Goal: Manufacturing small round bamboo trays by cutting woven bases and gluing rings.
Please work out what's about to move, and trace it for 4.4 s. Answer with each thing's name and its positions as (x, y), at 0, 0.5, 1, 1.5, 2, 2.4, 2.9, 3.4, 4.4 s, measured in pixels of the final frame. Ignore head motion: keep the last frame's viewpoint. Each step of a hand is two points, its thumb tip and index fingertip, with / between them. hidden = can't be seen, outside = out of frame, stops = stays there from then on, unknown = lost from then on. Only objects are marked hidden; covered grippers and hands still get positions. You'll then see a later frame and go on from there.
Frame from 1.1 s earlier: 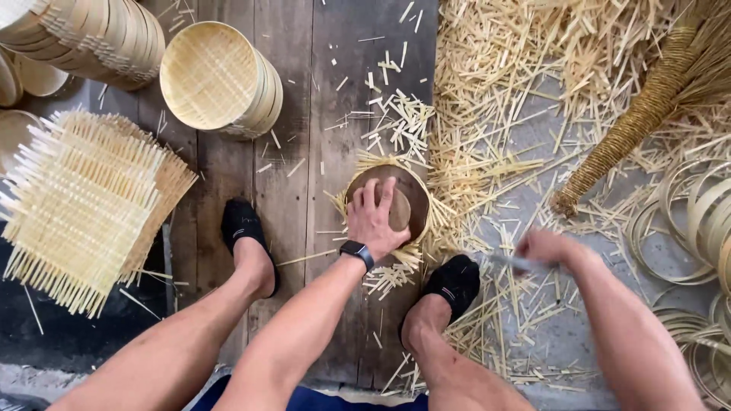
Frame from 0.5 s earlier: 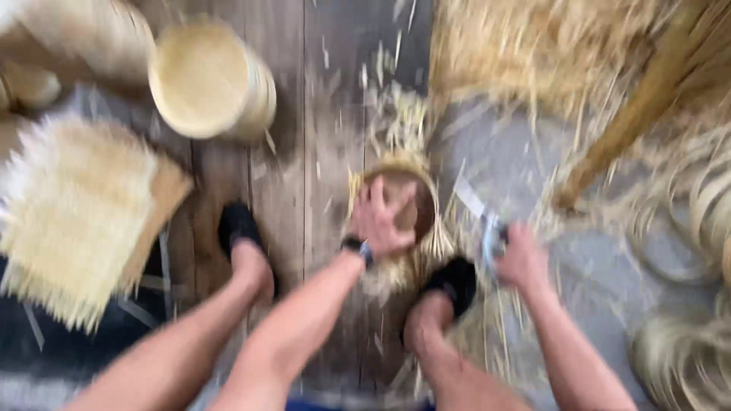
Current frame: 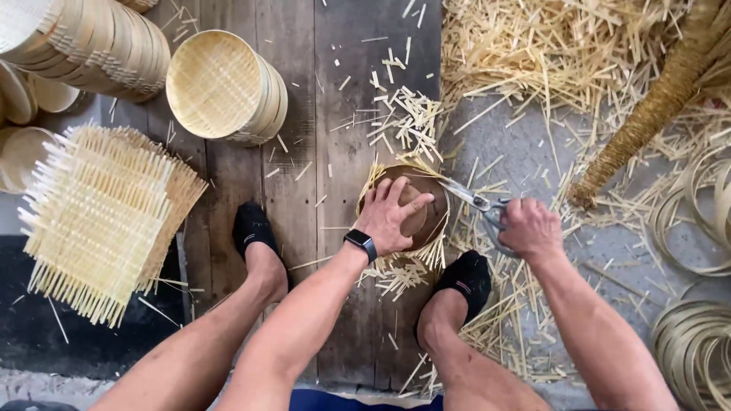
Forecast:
large metal scissors: (482, 205) (482, 197) (478, 195) (466, 199) (469, 192) (469, 195) (464, 189) (473, 195) (488, 186)
left hand: (406, 240)/(432, 196) (428, 223)/(401, 172) (425, 223)/(410, 171) (426, 235)/(422, 177) (427, 236)/(425, 181) (407, 245)/(431, 195) (424, 236)/(422, 179) (416, 233)/(417, 179) (407, 248)/(426, 199)
right hand: (502, 216)/(513, 210) (496, 207)/(517, 206) (482, 210)/(508, 201) (476, 207)/(510, 196) (485, 214)/(505, 191) (473, 208)/(503, 185) (481, 208)/(498, 192) (480, 220)/(495, 217) (492, 211)/(510, 215)

